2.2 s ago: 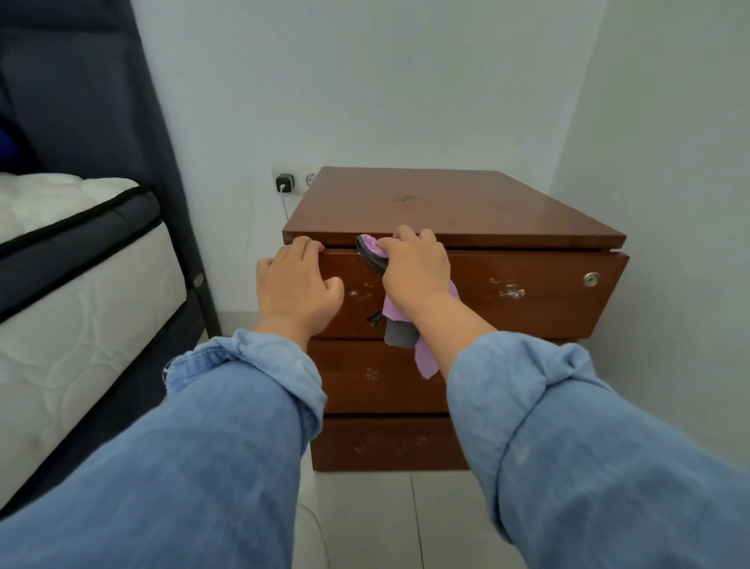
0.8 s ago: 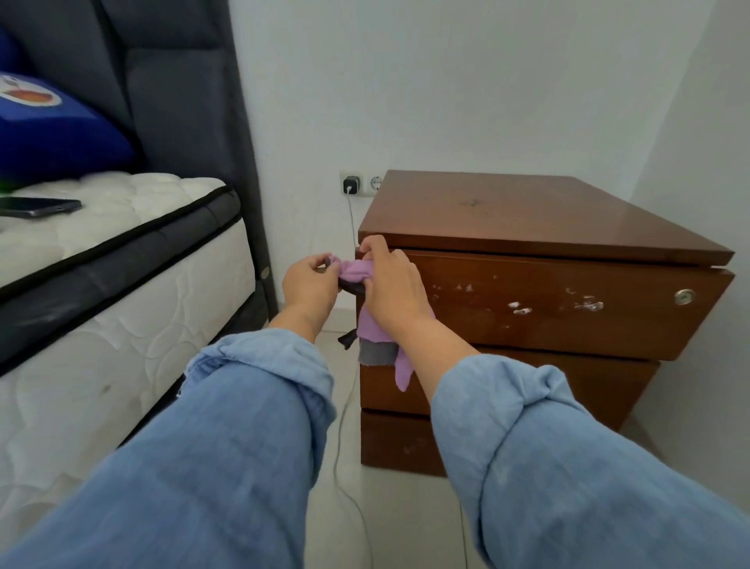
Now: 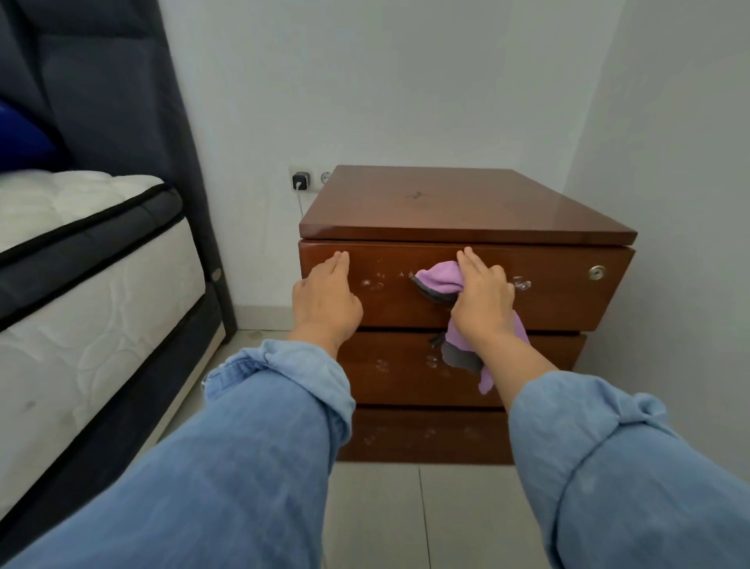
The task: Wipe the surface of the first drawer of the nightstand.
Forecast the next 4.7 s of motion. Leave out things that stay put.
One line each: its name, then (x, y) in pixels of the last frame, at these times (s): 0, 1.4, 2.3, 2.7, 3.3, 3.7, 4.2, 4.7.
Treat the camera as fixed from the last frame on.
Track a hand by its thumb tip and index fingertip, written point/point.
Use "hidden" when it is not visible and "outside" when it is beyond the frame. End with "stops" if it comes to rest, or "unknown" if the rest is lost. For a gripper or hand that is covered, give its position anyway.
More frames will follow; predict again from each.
purple and gray cleaning cloth: (459, 314) (377, 306) (417, 268) (410, 303) (392, 337) (374, 308) (392, 380) (407, 315)
left hand: (348, 286)/(340, 244) (317, 294)/(306, 245) (353, 284)/(363, 241) (359, 290)/(364, 244) (335, 285)/(334, 236) (334, 287)/(331, 242) (341, 299)/(334, 242) (372, 289)/(375, 242)
right hand: (467, 299)/(465, 246) (358, 322)/(328, 302) (407, 258)/(399, 246) (404, 298)/(395, 275) (389, 315)/(377, 294) (379, 279)/(375, 269) (398, 342)/(384, 325) (414, 271)/(410, 264)

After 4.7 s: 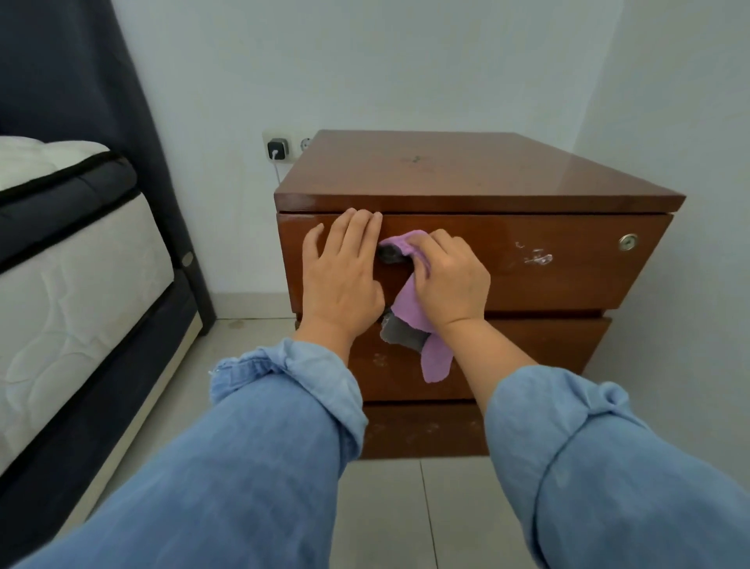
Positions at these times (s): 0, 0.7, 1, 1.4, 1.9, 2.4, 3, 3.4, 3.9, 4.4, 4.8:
purple and gray cleaning cloth: (411, 303) (426, 372) (423, 292) (424, 359) (451, 292) (437, 341) (475, 279) (464, 307) (453, 339) (470, 317) (464, 310)
left hand: (368, 273)/(370, 215) (379, 288)/(374, 215) (373, 281)/(373, 215) (379, 287)/(373, 217) (402, 270)/(411, 202) (410, 277)/(414, 214) (417, 285)/(417, 215) (419, 279)/(416, 213) (421, 285)/(417, 215) (423, 282)/(416, 214) (437, 253)/(444, 193)
right hand: (419, 250)/(413, 240) (429, 332)/(417, 313) (425, 244)/(420, 232) (429, 316)/(416, 305) (458, 248)/(455, 233) (446, 299)/(435, 288) (490, 236)/(477, 226) (482, 266)/(469, 253) (472, 300)/(462, 288) (489, 269)/(491, 254) (476, 254)/(465, 246)

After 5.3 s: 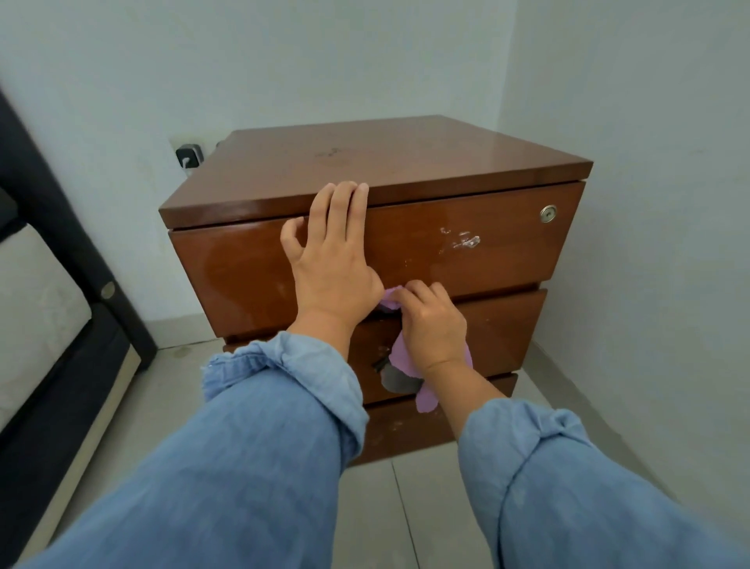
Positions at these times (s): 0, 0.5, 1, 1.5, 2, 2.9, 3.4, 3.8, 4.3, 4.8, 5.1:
purple and gray cleaning cloth: (407, 350) (423, 272) (415, 318) (451, 336) (455, 274) (486, 339) (470, 287) (469, 307) (470, 329) (515, 254) (517, 275)
left hand: (358, 270)/(355, 188) (387, 230)/(394, 173) (391, 240)/(393, 177) (396, 245)/(396, 180) (411, 231)/(411, 172) (430, 245)/(415, 170) (443, 240)/(435, 170) (446, 245)/(435, 174) (444, 252)/(437, 173) (479, 234)/(491, 154) (489, 242)/(489, 162)
right hand: (410, 309)/(395, 297) (428, 216)/(417, 206) (424, 266)/(410, 260) (453, 283)/(441, 272) (456, 234)/(451, 223) (488, 291)/(480, 278) (480, 234)/(471, 223) (477, 259)/(467, 249) (474, 289)/(470, 276) (537, 196)/(523, 194) (528, 234)/(518, 230)

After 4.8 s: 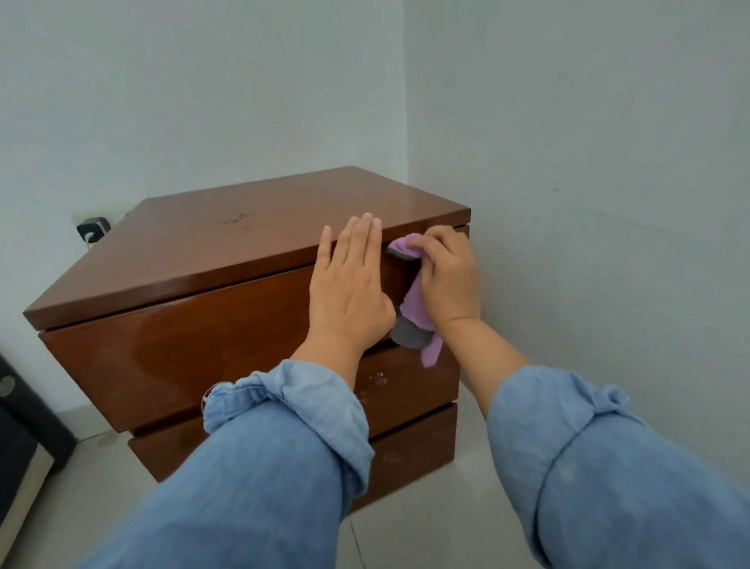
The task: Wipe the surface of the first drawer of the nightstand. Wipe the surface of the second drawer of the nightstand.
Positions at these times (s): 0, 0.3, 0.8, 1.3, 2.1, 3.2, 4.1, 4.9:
purple and gray cleaning cloth: (415, 299) (424, 316) (457, 380) (458, 313) (439, 391) (392, 416) (444, 357) (408, 370)
plain brown wooden drawer: (319, 413) (319, 413) (319, 413) (319, 413) (322, 415) (324, 420) (309, 438) (322, 437)
left hand: (376, 287)/(373, 215) (389, 292)/(377, 220) (389, 296)/(375, 222) (390, 299)/(377, 224) (336, 408)/(324, 355) (303, 409)/(269, 373) (358, 404)/(338, 363) (372, 413)/(339, 360)
right hand: (423, 246)/(413, 245) (428, 277)/(419, 274) (467, 338)/(453, 333) (477, 272)/(459, 262) (431, 346)/(412, 332) (376, 363)/(370, 347) (457, 316)/(443, 312) (405, 372)/(397, 338)

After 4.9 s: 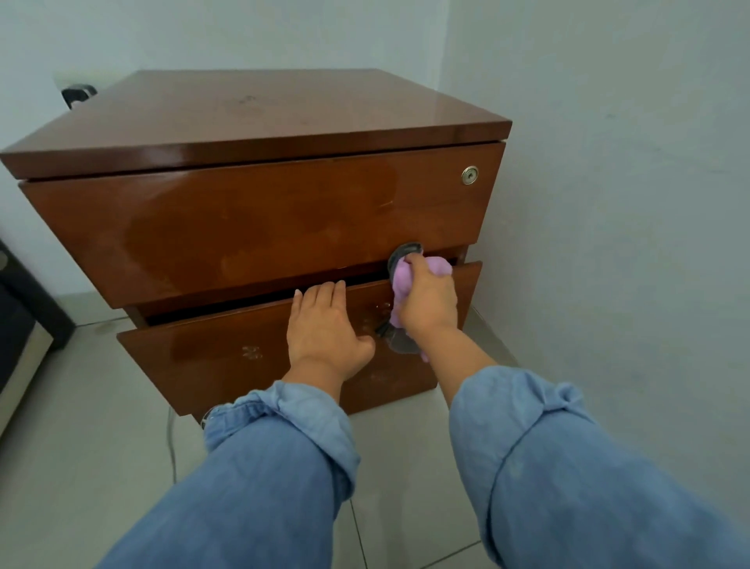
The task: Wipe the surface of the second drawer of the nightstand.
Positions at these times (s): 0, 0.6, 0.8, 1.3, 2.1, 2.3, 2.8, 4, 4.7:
purple and gray cleaning cloth: (410, 293) (362, 309) (340, 314) (315, 319) (226, 339) (205, 342) (128, 363) (336, 362) (436, 309)
plain brown wooden drawer: (316, 343) (311, 342) (311, 342) (311, 342) (311, 342) (311, 342) (311, 342) (317, 329) (311, 328)
left hand: (368, 329)/(340, 273) (284, 339)/(252, 283) (285, 340)/(254, 282) (204, 349)/(176, 298) (152, 362)/(131, 314) (137, 358)/(123, 315) (93, 378)/(105, 353) (267, 356)/(245, 302) (366, 321)/(366, 267)
right hand: (407, 295)/(403, 261) (353, 317)/(358, 283) (330, 313)/(336, 274) (307, 322)/(309, 278) (215, 349)/(211, 300) (195, 352)/(188, 301) (121, 373)/(133, 371) (344, 354)/(340, 292) (471, 296)/(466, 279)

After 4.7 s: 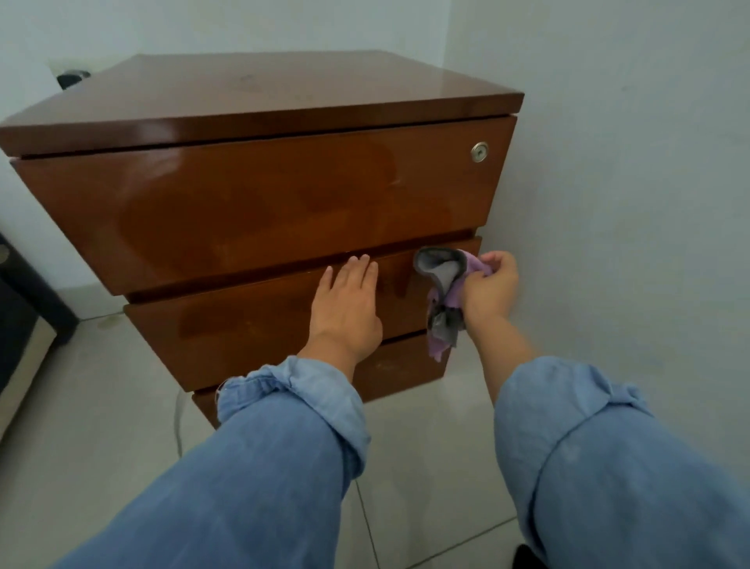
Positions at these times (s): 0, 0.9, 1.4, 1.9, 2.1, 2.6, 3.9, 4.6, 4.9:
purple and gray cleaning cloth: (446, 293) (419, 301) (391, 282) (385, 323) (380, 349) (337, 304) (308, 307) (321, 356) (324, 374)
left hand: (375, 305)/(374, 250) (371, 318)/(370, 262) (348, 312)/(351, 256) (332, 327)/(329, 264) (331, 328)/(330, 264) (287, 330)/(286, 271) (278, 336)/(267, 274) (285, 341)/(268, 274) (285, 347)/(269, 275)
right hand: (482, 279)/(478, 261) (409, 305)/(420, 294) (389, 294)/(403, 266) (393, 332)/(386, 313) (391, 348)/(386, 333) (346, 303)/(341, 292) (319, 303)/(312, 291) (337, 353)/(326, 345) (336, 363)/(332, 362)

